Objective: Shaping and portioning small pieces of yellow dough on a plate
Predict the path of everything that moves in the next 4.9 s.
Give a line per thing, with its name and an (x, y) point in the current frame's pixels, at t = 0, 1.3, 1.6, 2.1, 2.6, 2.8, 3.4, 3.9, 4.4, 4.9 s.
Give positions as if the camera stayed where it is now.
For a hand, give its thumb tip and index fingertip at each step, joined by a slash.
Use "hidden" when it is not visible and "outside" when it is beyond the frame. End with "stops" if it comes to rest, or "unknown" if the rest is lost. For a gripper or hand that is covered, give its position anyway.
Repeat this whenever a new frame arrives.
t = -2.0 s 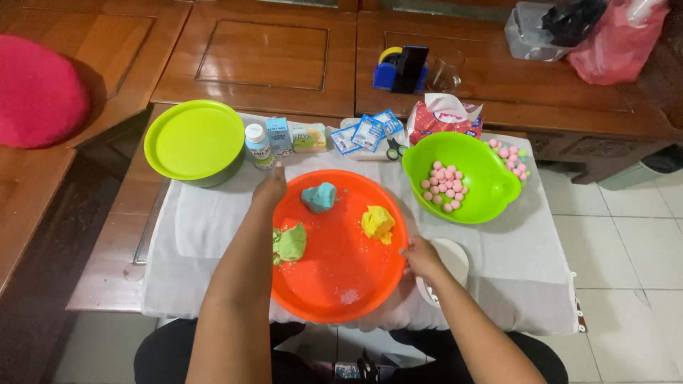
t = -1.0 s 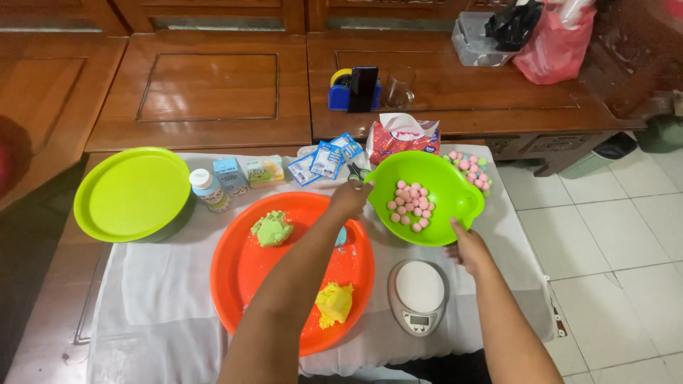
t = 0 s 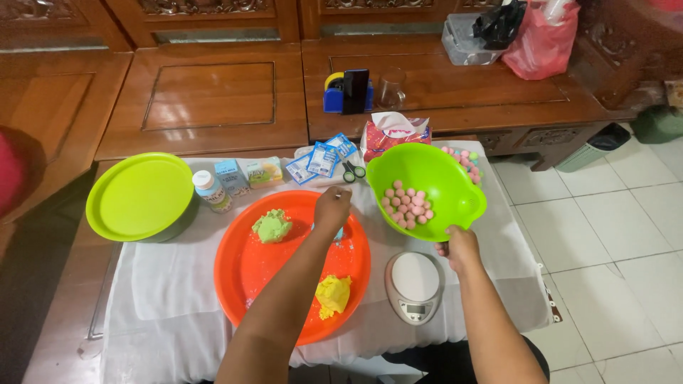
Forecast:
round orange tray: (292, 267) (285, 281) (294, 287) (292, 293) stops
green colander with pink dough balls: (425, 192) (409, 214) stops
large yellow dough lump: (333, 293) (325, 308) (330, 321) (332, 316) (320, 319) (317, 320) (321, 307) (307, 306) stops
left hand: (347, 190)/(345, 193) (200, 291)/(207, 297) (197, 288)/(215, 293) (321, 299)/(314, 297) (311, 301)/(315, 300) (301, 298)/(311, 304) (296, 301)/(304, 312) (302, 309)/(310, 319) (298, 300)/(314, 335) (307, 302)/(318, 318)
right hand: (448, 229)/(446, 231) (351, 294)/(361, 292) (358, 309)/(367, 311) (346, 330)/(344, 298) (320, 334)/(328, 298) (314, 338)/(322, 305) (330, 323)/(323, 286) (356, 297)/(348, 281) (325, 333)/(319, 309) (324, 329)/(319, 315)

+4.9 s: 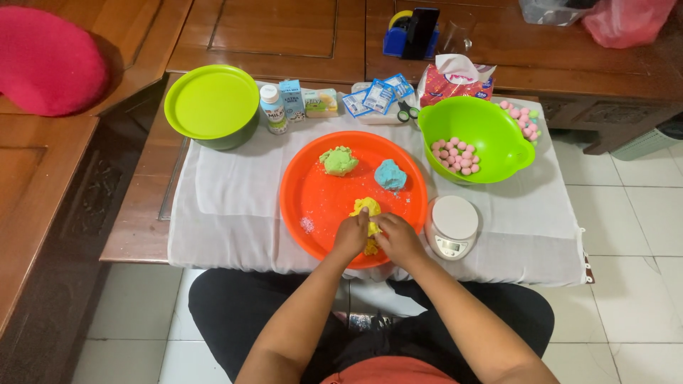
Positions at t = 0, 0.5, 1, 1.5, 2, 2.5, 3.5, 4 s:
left hand: (365, 207)/(368, 227) (362, 220)/(365, 229) (357, 212)/(364, 231) (355, 209)/(363, 224) (365, 207)/(369, 229) (359, 209)/(369, 221) (362, 218)/(364, 215) (358, 210)/(365, 229)
right hand: (375, 234)/(371, 222) (381, 231)/(379, 221) (381, 219)/(391, 235) (383, 211)/(388, 198) stops

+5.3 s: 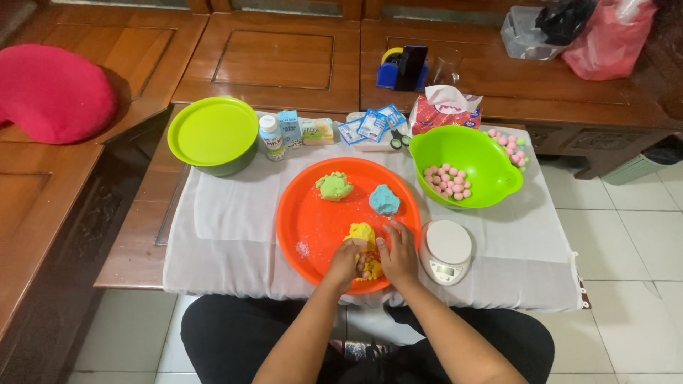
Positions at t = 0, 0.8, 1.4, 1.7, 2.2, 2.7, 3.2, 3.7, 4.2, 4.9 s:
left hand: (360, 245)/(366, 243) (353, 236)/(361, 250) (357, 245)/(357, 237) (351, 235)/(356, 238) (351, 231)/(361, 251) (353, 237)/(361, 253) (349, 251)/(359, 250) (347, 238)/(351, 241) (346, 232)/(355, 252) (347, 236)/(354, 236)
right hand: (378, 239)/(384, 226) (376, 240)/(384, 227) (375, 264)/(379, 260) (373, 254)/(374, 247) (362, 265)/(359, 243) (363, 255)/(360, 253) (370, 263)/(377, 264) (370, 256)/(374, 255) stops

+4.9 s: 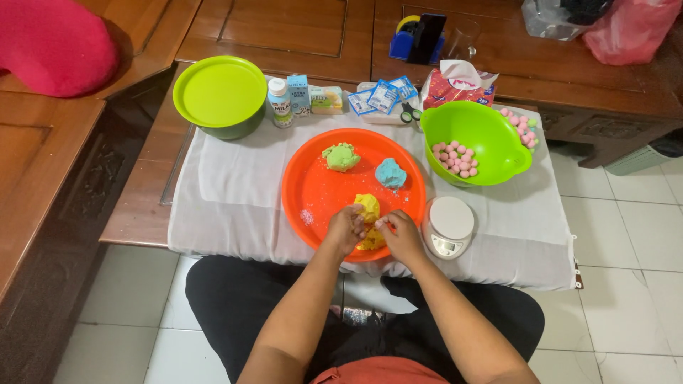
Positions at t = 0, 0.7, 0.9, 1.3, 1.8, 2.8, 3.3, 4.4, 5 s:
left hand: (356, 205)/(362, 205) (358, 216)/(362, 216) (361, 219)/(363, 211) (358, 201)/(363, 204) (362, 203)/(370, 212) (365, 207)/(367, 216) (360, 199)/(366, 215) stops
right hand: (378, 224)/(381, 225) (376, 226)/(380, 227) (376, 225)/(380, 225) (380, 218)/(382, 218) (367, 220)/(366, 206) (368, 215)/(366, 210) (365, 216)/(365, 202) stops

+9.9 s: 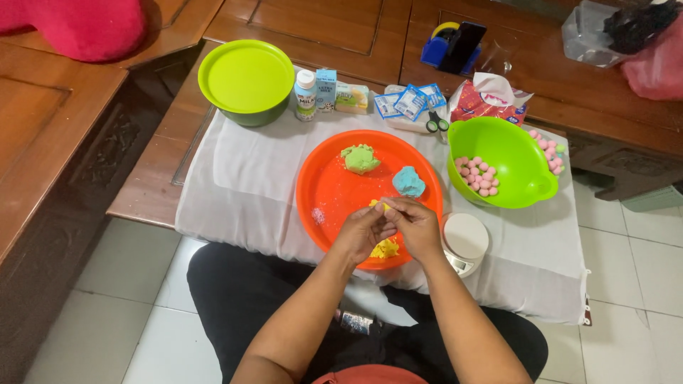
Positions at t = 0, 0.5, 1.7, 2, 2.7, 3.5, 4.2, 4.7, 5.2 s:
small yellow dough ball: (386, 208) (387, 212) (461, 236) stops
small yellow dough piece: hidden hidden (389, 244) (389, 244) (380, 233) (371, 227) (369, 234) stops
left hand: (381, 203)/(386, 213) (380, 202)/(385, 215) (359, 209)/(359, 216) (369, 215)/(365, 227) (366, 205)/(389, 221) (371, 207)/(373, 217) (367, 205)/(371, 219) (374, 208)/(372, 230) (366, 206)/(370, 220)
right hand: (385, 212)/(387, 202) (381, 216)/(385, 207) (457, 246)/(468, 223) (424, 242)/(426, 224) (379, 244)/(379, 225) (392, 233)/(396, 241) (403, 220)/(401, 219) (400, 223)/(401, 218) (398, 223)/(400, 219)

